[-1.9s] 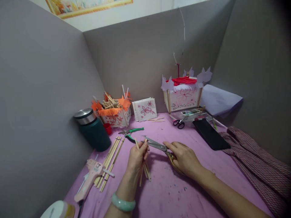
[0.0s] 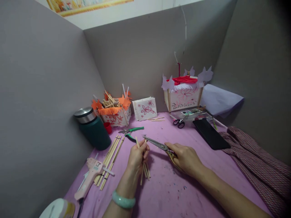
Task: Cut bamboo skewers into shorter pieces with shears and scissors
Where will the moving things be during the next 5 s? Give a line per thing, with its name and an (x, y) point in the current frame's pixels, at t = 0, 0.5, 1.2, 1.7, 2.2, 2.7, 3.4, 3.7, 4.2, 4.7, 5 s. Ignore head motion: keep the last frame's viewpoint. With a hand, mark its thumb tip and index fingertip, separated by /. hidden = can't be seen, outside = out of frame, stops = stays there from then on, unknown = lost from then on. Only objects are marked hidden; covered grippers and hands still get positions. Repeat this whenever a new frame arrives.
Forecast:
large gold-handled scissors: (166, 148) (169, 145) (178, 140) (173, 146) (171, 143) (167, 147) (166, 148) stops
short bamboo stick: (143, 163) (152, 153) (160, 160) (149, 161) (145, 160) (143, 159) (143, 163) stops
left hand: (149, 142)/(149, 147) (143, 137)/(142, 140) (156, 146)/(163, 150) (157, 148)/(160, 145) (153, 146)/(155, 141) (149, 142)/(150, 142) (151, 143)/(150, 147) (152, 144)/(151, 148) (151, 144)/(150, 148) (151, 144)/(151, 142) (151, 144)/(152, 146)
right hand: (171, 152)/(165, 145) (166, 152)/(164, 147) (176, 148)/(170, 142) (171, 142)/(167, 148) (168, 146)/(165, 150) (167, 156)/(165, 150) (165, 159)/(165, 145) (164, 159)/(165, 145) (165, 158)/(166, 147) (165, 157)/(165, 150) (164, 159)/(165, 146)

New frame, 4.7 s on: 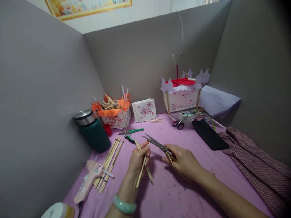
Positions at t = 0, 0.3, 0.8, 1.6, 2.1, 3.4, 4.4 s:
short bamboo stick: (143, 165) (143, 164) (144, 164) (142, 165) (143, 164) (152, 162) (152, 162)
right hand: (165, 158)/(165, 151) (164, 160)/(165, 147) (166, 158)/(167, 157) (166, 157)/(165, 151) (165, 159)/(164, 150) (167, 153)/(168, 151) (166, 156)/(165, 150)

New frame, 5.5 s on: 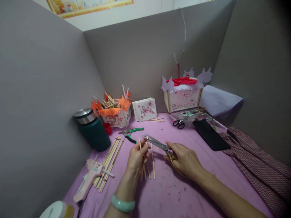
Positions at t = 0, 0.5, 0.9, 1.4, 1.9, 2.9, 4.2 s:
left hand: (150, 144)/(148, 141) (148, 141)/(147, 147) (148, 141)/(147, 150) (148, 141)/(146, 150) (147, 141)/(146, 147) (148, 144)/(147, 145) (149, 143)/(149, 146)
right hand: (168, 155)/(166, 144) (167, 156)/(165, 146) (169, 155)/(165, 147) (169, 155)/(166, 149) (170, 156)/(166, 153) (171, 155)/(167, 151) (171, 154)/(166, 145)

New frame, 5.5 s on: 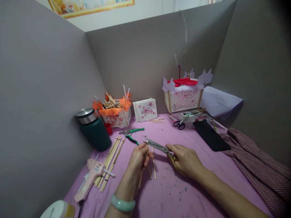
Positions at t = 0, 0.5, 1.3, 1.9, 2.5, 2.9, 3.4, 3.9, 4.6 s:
large gold-handled scissors: (167, 151) (168, 152) (167, 153) (171, 144) (168, 148) (180, 138) (173, 144) (170, 146) (169, 150)
pair of short bamboo sticks: (144, 165) (143, 164) (142, 165) (146, 157) (153, 152) (160, 148) (160, 172) (153, 163) (147, 166)
left hand: (150, 145)/(149, 149) (151, 146)/(152, 146) (150, 145)/(150, 148) (143, 141)/(141, 138) (147, 141)/(144, 142) (155, 144)/(152, 145) (171, 160)/(174, 166) (159, 150)/(161, 146) (154, 145)/(154, 149)
right hand: (171, 154)/(166, 148) (172, 155)/(170, 156) (172, 156)/(170, 156) (170, 150)/(170, 149) (162, 155)/(164, 155) (174, 142)/(174, 142) (170, 149)/(168, 147) (172, 151)/(168, 149) (174, 154)/(168, 147)

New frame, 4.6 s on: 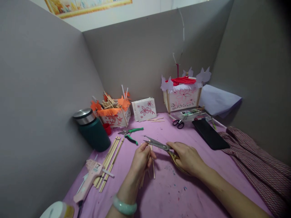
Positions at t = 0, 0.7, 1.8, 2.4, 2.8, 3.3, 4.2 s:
left hand: (152, 145)/(153, 149) (152, 145)/(154, 152) (149, 143)/(149, 147) (149, 144)/(148, 145) (149, 144)/(150, 148) (149, 144)/(150, 145) (148, 143)/(149, 142)
right hand: (173, 153)/(167, 146) (172, 154)/(168, 152) (171, 154)/(165, 148) (170, 154)/(165, 151) (171, 153)/(166, 146) (170, 155)/(167, 157) (172, 153)/(171, 149)

